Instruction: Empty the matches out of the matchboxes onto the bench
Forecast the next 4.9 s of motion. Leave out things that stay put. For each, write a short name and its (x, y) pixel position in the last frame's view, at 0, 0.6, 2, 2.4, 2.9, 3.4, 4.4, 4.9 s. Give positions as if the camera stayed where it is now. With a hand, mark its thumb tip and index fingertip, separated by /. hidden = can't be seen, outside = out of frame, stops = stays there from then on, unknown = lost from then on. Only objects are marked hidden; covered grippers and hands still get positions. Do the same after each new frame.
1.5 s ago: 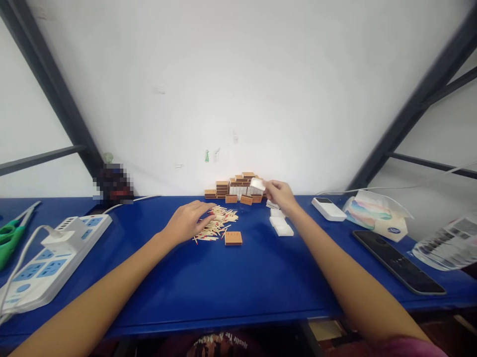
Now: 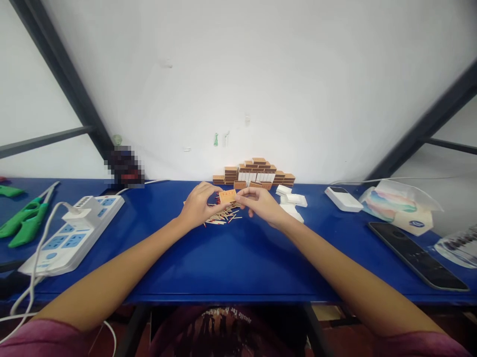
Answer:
orange matchbox sleeve: (227, 196) (231, 198) (291, 174) (286, 174) stops
white matchbox tray: hidden (220, 202) (225, 196) (226, 196) (225, 191) (223, 194) (256, 173) hidden
left hand: (229, 204)/(224, 194) (231, 206)/(227, 193) (227, 204)/(222, 192) (226, 203)/(224, 190) (222, 198)/(221, 184) (217, 195)/(217, 197) (215, 198)/(216, 193) (211, 194)/(212, 189)
right hand: (232, 197)/(237, 198) (230, 199)/(235, 201) (291, 174)/(294, 174) (247, 183)/(249, 189) (226, 190)/(229, 197) (225, 195)/(228, 199) (263, 173)/(262, 174) (294, 177)/(298, 184)

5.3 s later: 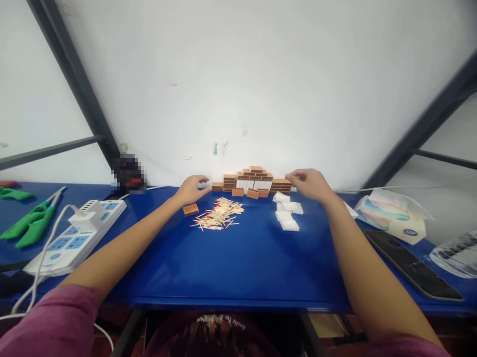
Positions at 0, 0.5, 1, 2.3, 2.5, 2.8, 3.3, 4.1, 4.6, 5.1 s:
orange matchbox sleeve: (191, 209) (192, 207) (201, 195) (228, 201) (231, 200) (242, 194) (234, 199) (234, 198) (242, 193) (282, 179)
white matchbox tray: hidden hidden hidden (217, 203) (219, 202) (230, 196) (221, 202) (222, 201) (221, 198) (219, 199)
left hand: (211, 188)/(210, 182) (193, 213)/(190, 203) (200, 203)/(197, 198) (220, 210)/(216, 201) (219, 209)/(215, 203) (218, 209)/(215, 193) (218, 209)/(216, 201) (218, 209)/(216, 201) (216, 206)/(213, 198) (214, 206)/(212, 199)
right hand: (288, 177)/(288, 183) (279, 180)/(279, 184) (244, 191)/(244, 195) (232, 199)/(237, 205) (233, 198)/(240, 204) (242, 195)/(248, 199) (241, 195)/(246, 199) (239, 197)/(244, 203) (246, 189)/(251, 196) (287, 175)/(289, 181)

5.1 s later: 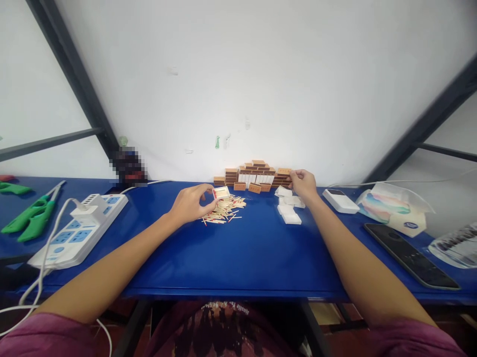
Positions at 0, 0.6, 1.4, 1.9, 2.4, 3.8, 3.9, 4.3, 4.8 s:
white matchbox tray: (221, 192) (222, 193) (223, 194) (224, 198) (223, 196) (224, 191) (230, 188) (254, 178) (286, 182)
left hand: (216, 200)/(214, 193) (216, 201)/(213, 195) (218, 202)/(218, 193) (216, 203)/(221, 192) (218, 206)/(221, 193) (211, 196)/(213, 192) (211, 196)/(213, 193) (211, 199)/(212, 195) (210, 189)/(208, 186)
right hand: (289, 169)/(290, 175) (283, 171)/(283, 175) (240, 188)/(241, 193) (230, 193)/(230, 199) (225, 197)/(226, 199) (231, 194)/(229, 193) (236, 187)/(237, 190) (260, 179)/(261, 182) (291, 185)/(293, 190)

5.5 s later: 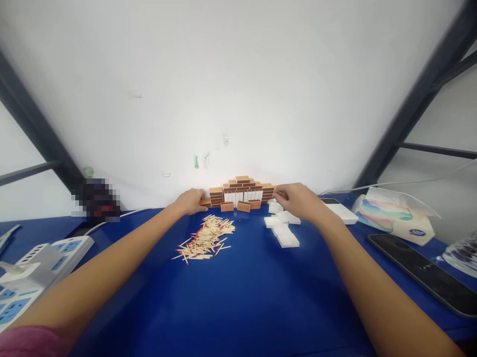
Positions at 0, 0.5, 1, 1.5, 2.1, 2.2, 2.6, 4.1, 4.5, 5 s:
orange matchbox sleeve: (204, 200) (203, 204) (184, 229) (191, 228) (208, 236) (209, 234) (209, 233) (277, 185) stops
orange matchbox: (205, 205) (204, 210) (189, 236) (177, 237) (166, 238) stops
white matchbox tray: hidden hidden hidden hidden hidden hidden (201, 234) (202, 225) (203, 225) (207, 226)
left hand: (206, 209)/(203, 201) (203, 213)/(194, 209) (191, 242)/(182, 234) (201, 237)/(196, 228) (213, 244)/(210, 227) (210, 242)/(207, 226) (210, 242)/(208, 223) (203, 236)/(199, 222) (203, 235)/(199, 223) (207, 240)/(202, 224)
right hand: (278, 195)/(280, 204) (274, 196)/(274, 204) (228, 229)/(231, 233) (227, 217)/(229, 222) (209, 231)/(220, 226) (212, 227)/(222, 227) (212, 226)/(215, 234) (280, 182)/(287, 189) (284, 184)/(287, 190) (231, 207)/(235, 214)

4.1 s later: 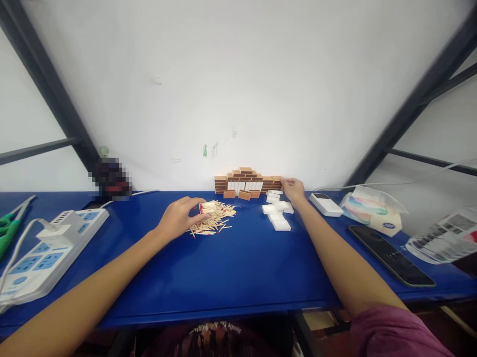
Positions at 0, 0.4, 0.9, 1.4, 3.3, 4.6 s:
white matchbox tray: (208, 207) (208, 208) (212, 209) (215, 209) (263, 200) (263, 200)
orange matchbox sleeve: hidden hidden hidden (221, 180) (221, 180) (217, 189)
orange matchbox: hidden hidden hidden (221, 185) (221, 185) (217, 195)
left hand: (210, 216)/(205, 204) (209, 215)/(205, 205) (212, 219)/(208, 206) (215, 218)/(212, 204) (211, 204)/(211, 194) (219, 203)/(210, 196)
right hand: (280, 176)/(285, 183) (283, 179)/(284, 184) (235, 192)/(238, 199) (217, 203)/(225, 215) (278, 180)/(288, 192) (256, 192)/(260, 201)

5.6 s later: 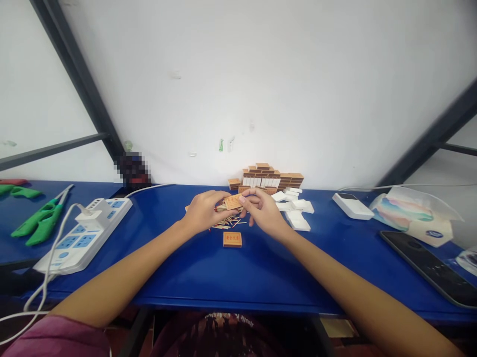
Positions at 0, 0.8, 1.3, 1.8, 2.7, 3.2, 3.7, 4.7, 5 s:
orange matchbox sleeve: (233, 201) (253, 188) (292, 171) (288, 172) (284, 172) stops
white matchbox tray: hidden (231, 197) (232, 198) (233, 200) (230, 200) (225, 197) (226, 199) (275, 195) (275, 195)
left hand: (236, 211)/(232, 198) (233, 205)/(230, 192) (235, 207)/(230, 193) (235, 208)/(231, 194) (230, 207)/(230, 192) (223, 199)/(227, 192) (220, 199)/(229, 195) (216, 190)/(219, 186) (228, 208)/(221, 210)
right hand: (238, 198)/(244, 197) (257, 182)/(259, 191) (292, 166)/(300, 174) (285, 172)/(291, 173) (233, 195)/(237, 204) (227, 198)/(231, 202) (231, 203)/(230, 201) (291, 180)/(291, 185) (246, 220)/(252, 218)

